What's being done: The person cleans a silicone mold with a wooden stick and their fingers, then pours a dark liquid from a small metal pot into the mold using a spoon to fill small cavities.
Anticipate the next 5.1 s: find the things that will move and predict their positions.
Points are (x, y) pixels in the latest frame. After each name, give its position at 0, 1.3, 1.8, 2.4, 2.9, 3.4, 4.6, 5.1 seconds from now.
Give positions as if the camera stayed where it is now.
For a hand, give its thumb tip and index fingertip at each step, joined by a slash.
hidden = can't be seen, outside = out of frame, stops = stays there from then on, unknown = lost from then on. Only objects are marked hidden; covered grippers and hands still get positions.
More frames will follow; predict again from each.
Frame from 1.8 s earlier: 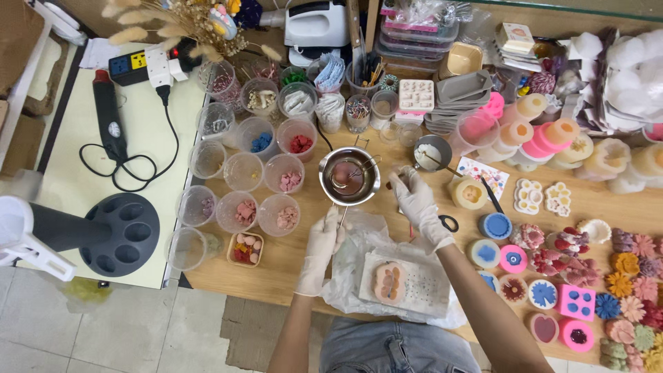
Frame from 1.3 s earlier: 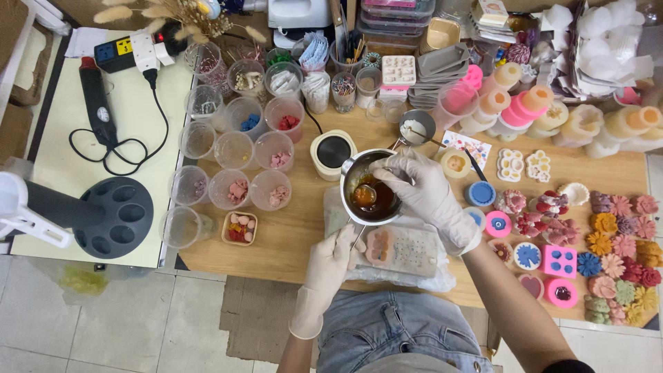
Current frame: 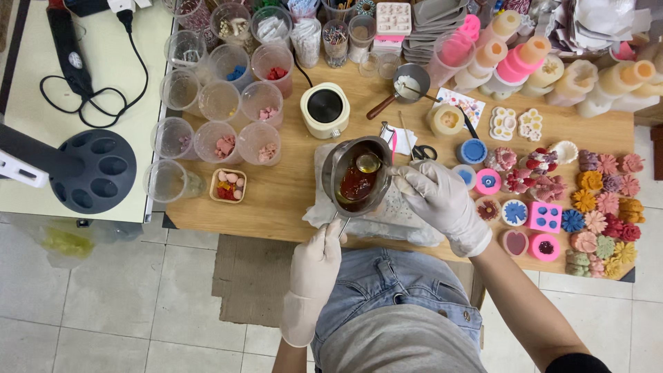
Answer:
small steel melting pot with wire handle: (357, 177) (350, 180) (342, 181) (334, 180) (335, 178) (346, 181) (348, 182) (341, 178)
small metal ladle spoon: (381, 168) (377, 174) (388, 183) (391, 191) (386, 198) (372, 175) (385, 183) (394, 191)
left hand: (334, 228)/(341, 227) (330, 231)/(334, 224) (320, 231)/(325, 222) (313, 230)/(319, 220) (313, 230)/(319, 221) (325, 230)/(329, 224) (325, 231)/(330, 224) (319, 226)/(325, 223)
right hand: (398, 182)/(398, 170) (403, 166)/(401, 162) (411, 174)/(409, 168) (412, 188)/(408, 183) (404, 224)/(397, 211) (391, 177)/(399, 170) (410, 172)/(406, 168) (419, 181)/(414, 177)

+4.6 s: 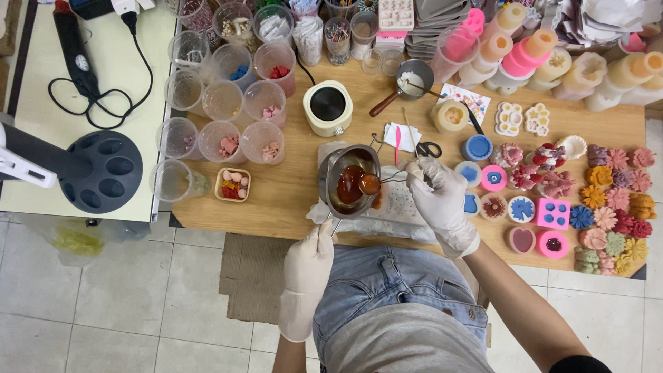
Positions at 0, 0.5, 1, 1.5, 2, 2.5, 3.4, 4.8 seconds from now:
small metal ladle spoon: (385, 181) (395, 189) (392, 190) (392, 184) (376, 171) (379, 178) (395, 191) (384, 171)
left hand: (326, 229)/(332, 222) (320, 224)/(326, 221) (320, 222)/(325, 218) (321, 223)/(327, 217) (332, 227)/(336, 225) (334, 227)/(337, 223) (324, 223)/(328, 219) (341, 229)/(337, 222)
right hand: (411, 170)/(407, 166) (420, 179)/(415, 175) (405, 201)/(406, 192) (419, 183)/(421, 183) (383, 174)/(390, 175) (401, 169)/(400, 164) (422, 181)/(417, 178) (411, 179)/(409, 172)

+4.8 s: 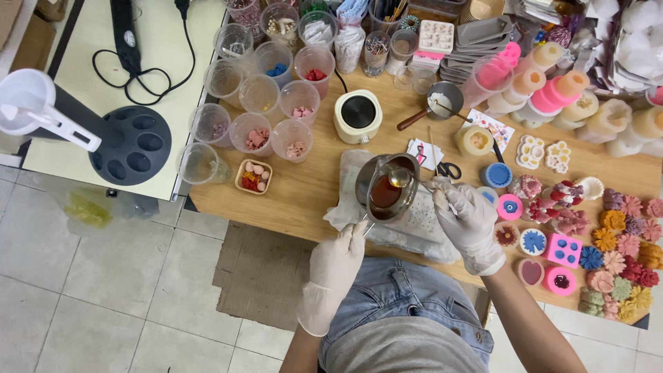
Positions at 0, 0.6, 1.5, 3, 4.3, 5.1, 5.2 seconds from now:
small steel melting pot with wire handle: (387, 186) (389, 187) (374, 181) (383, 183) (372, 179) stops
small metal ladle spoon: (413, 181) (408, 187) (418, 199) (403, 178) (422, 196) (420, 191) (421, 191)
left hand: (363, 233)/(359, 226) (364, 227)/(356, 231) (347, 223)/(350, 219) (355, 231)/(358, 221) (344, 221)/(346, 217) stops
right hand: (439, 192)/(440, 184) (428, 182)/(425, 179) (447, 191)/(442, 189) (412, 191)/(416, 181) (446, 191)/(446, 179) (431, 216)/(430, 202) (433, 213)/(433, 202)

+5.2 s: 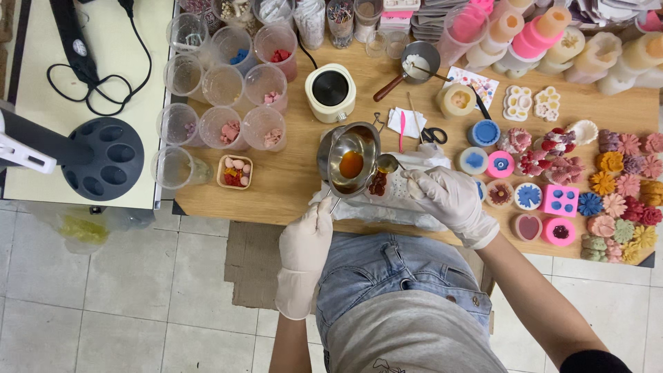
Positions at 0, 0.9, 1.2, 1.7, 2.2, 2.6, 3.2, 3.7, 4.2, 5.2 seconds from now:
small steel melting pot with wire handle: (349, 159) (361, 158) (361, 160) (354, 158) (352, 156) (353, 156) (358, 158) (365, 161) (357, 161) (352, 159)
small metal ladle spoon: (398, 166) (379, 154) (379, 160) (393, 164) (397, 171) (393, 175) (387, 145) (381, 164) (392, 165) (394, 179)
left hand: (326, 205)/(327, 201) (336, 211)/(337, 203) (336, 209)/(339, 201) (330, 205)/(331, 202) (328, 202)/(328, 202) (328, 203)/(328, 203) (334, 205)/(333, 203) (344, 206)/(333, 215) (335, 204)/(326, 211) (331, 202)/(320, 209)
right hand: (413, 186)/(411, 175) (395, 149)/(398, 142) (399, 145)/(396, 141) (422, 151)/(418, 150) (418, 172)/(417, 168) (408, 199)/(405, 189) (407, 147)/(412, 143) (396, 153)/(402, 150) (420, 153)/(415, 151) (405, 203)/(403, 194)

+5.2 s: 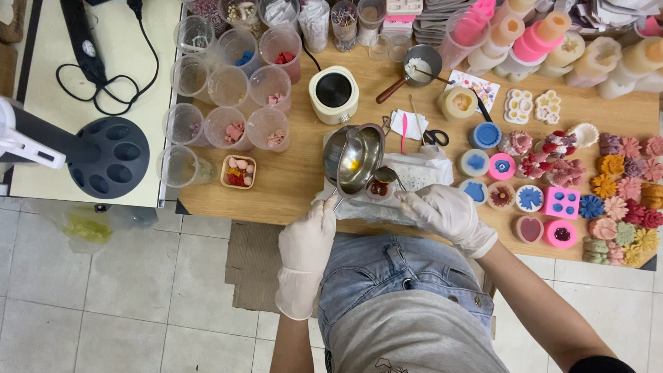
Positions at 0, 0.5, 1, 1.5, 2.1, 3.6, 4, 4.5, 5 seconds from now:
small steel melting pot with wire handle: (354, 160) (366, 161) (361, 161) (354, 158) (359, 159) (338, 158) (338, 156) (339, 151) (337, 97)
small metal ladle spoon: (396, 179) (384, 160) (391, 168) (394, 176) (390, 185) (394, 180) (396, 179) (378, 142) (350, 100)
left hand: (333, 201)/(323, 209) (346, 204)/(334, 216) (341, 203)/(327, 219) (336, 199)/(323, 208) (339, 198)/(324, 211) (321, 202)/(311, 207) (318, 203)/(309, 203) (314, 192)/(327, 211) (319, 141)/(332, 163)
right hand: (406, 203)/(405, 193) (393, 171)/(394, 162) (425, 160)/(421, 159) (409, 202)/(411, 196) (409, 225)/(400, 217) (417, 221)/(415, 214) (416, 221)/(405, 210) (410, 150)/(405, 137) (355, 82)/(357, 73)

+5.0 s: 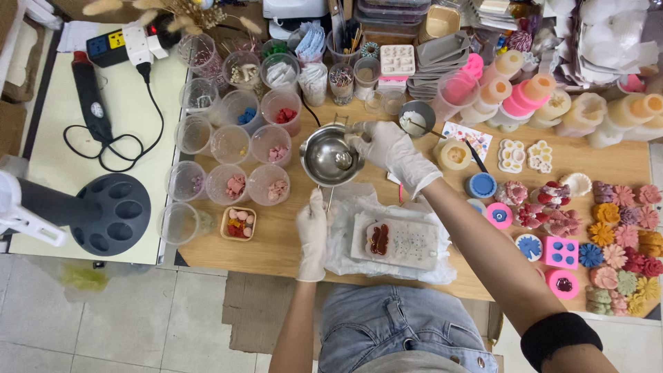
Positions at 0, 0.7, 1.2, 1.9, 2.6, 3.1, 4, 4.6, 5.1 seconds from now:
small steel melting pot with wire handle: (333, 155) (331, 138) (323, 138) stops
small metal ladle spoon: (345, 152) (320, 141) stops
thin pink plastic tool: (400, 193) (400, 193) (401, 164) (359, 222) (364, 224) (361, 229) (371, 227) (378, 204) (349, 143)
left hand: (315, 191)/(328, 212) (320, 181)/(335, 199) (312, 206)/(307, 203) (318, 248)/(322, 240) (319, 249)/(327, 242) (318, 248)/(326, 241) (318, 250)/(324, 242) (333, 252)/(335, 243) (331, 250)/(332, 240)
right hand: (350, 140)/(351, 130) (392, 191)/(399, 189) (409, 179)/(408, 177) (379, 223)/(368, 219) (376, 232)/(373, 234) (369, 228)/(367, 224) (398, 228)/(385, 216) (397, 206)/(387, 198) (366, 145)/(361, 142)

